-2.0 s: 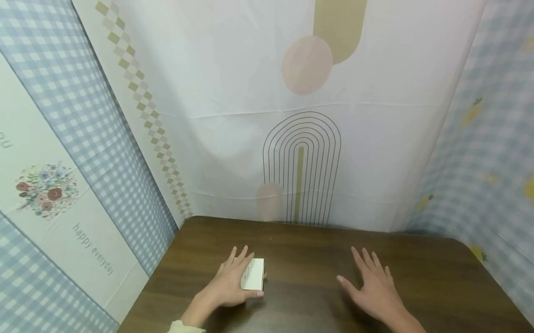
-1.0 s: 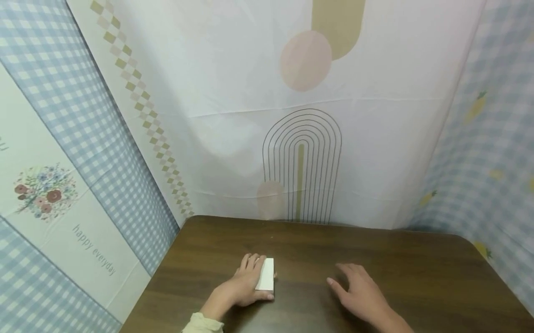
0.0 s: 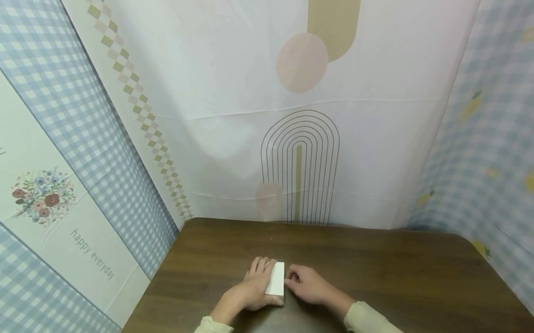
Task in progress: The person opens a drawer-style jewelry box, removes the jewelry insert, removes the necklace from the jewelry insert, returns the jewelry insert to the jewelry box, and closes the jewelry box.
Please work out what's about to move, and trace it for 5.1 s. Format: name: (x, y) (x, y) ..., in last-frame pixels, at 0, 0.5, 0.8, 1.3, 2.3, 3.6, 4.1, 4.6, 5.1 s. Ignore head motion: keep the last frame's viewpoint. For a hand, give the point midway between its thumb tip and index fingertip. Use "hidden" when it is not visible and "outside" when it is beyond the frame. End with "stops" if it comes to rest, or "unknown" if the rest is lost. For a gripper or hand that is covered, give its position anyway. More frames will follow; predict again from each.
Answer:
right hand: (287, 281) (287, 283) (287, 283) (289, 283) (299, 283) (308, 283) (304, 269) (298, 275) (297, 279)

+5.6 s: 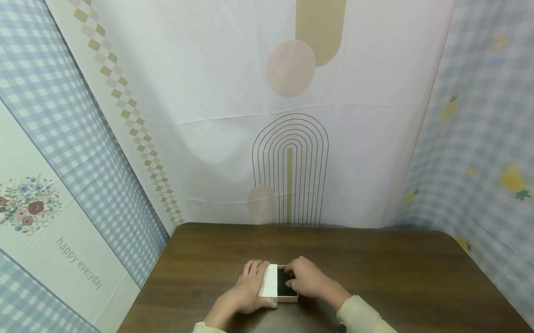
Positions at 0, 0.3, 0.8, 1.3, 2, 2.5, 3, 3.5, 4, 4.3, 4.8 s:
black jewelry insert: (284, 283) (285, 283) (286, 283) (287, 282) (294, 280) (299, 276) (305, 260) (313, 242) (320, 236) (322, 239) (326, 243)
thin silver necklace: hidden hidden hidden hidden (281, 275) (285, 272) (288, 263) (298, 240) (305, 231) (308, 234) (310, 241)
left hand: (275, 281) (276, 281) (275, 282) (275, 282) (275, 282) (276, 283) (276, 282) (273, 282) (268, 276) stops
right hand: (287, 278) (286, 276) (287, 273) (287, 272) (296, 269) (301, 264) (310, 249) (319, 233) (327, 227) (330, 230) (333, 234)

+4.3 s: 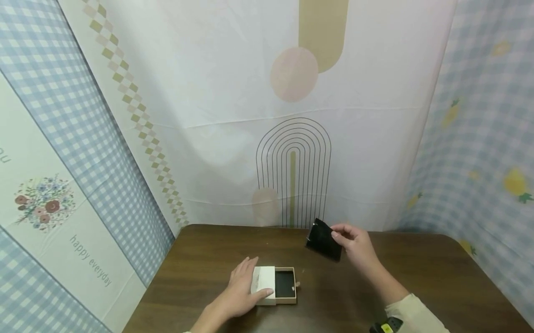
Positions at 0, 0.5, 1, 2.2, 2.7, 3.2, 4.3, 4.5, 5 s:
black jewelry insert: (324, 240) (327, 245) (331, 249) (328, 256) (329, 258) (330, 262) (340, 262) (341, 264) (340, 278)
thin silver necklace: (310, 236) (312, 242) (315, 247) (313, 255) (311, 261) (307, 261) (279, 251) (278, 254) (263, 261)
left hand: (267, 273) (267, 275) (296, 257) (310, 253) (310, 255) (303, 247) (281, 235) (278, 234) (263, 235)
right hand: (332, 232) (334, 237) (335, 239) (332, 244) (331, 247) (332, 251) (342, 251) (343, 253) (343, 267)

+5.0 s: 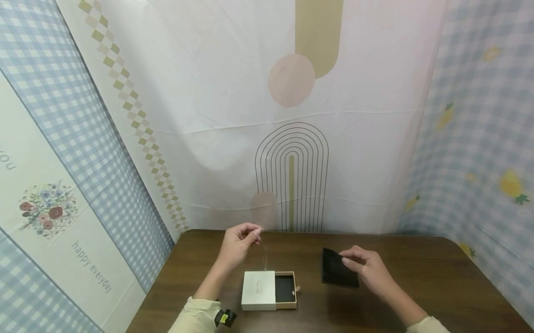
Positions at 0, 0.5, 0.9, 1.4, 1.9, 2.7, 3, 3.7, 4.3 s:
thin silver necklace: (264, 257) (256, 256) (244, 254) (234, 263) (221, 258) (219, 257) (220, 260) stops
left hand: (263, 232) (254, 229) (241, 226) (222, 225) (211, 220) (222, 240) (222, 249) (223, 258) (223, 258)

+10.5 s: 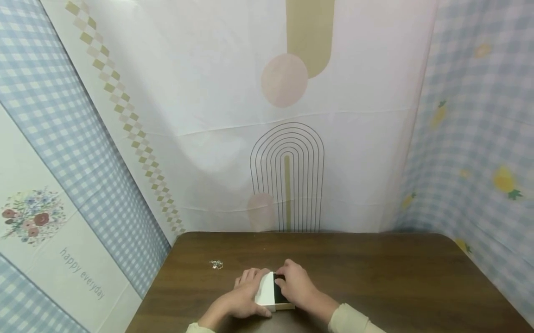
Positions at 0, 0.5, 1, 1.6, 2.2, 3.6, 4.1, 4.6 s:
right hand: (277, 278) (277, 285) (277, 287) (279, 287) (294, 289) (291, 299) (286, 300) (278, 299)

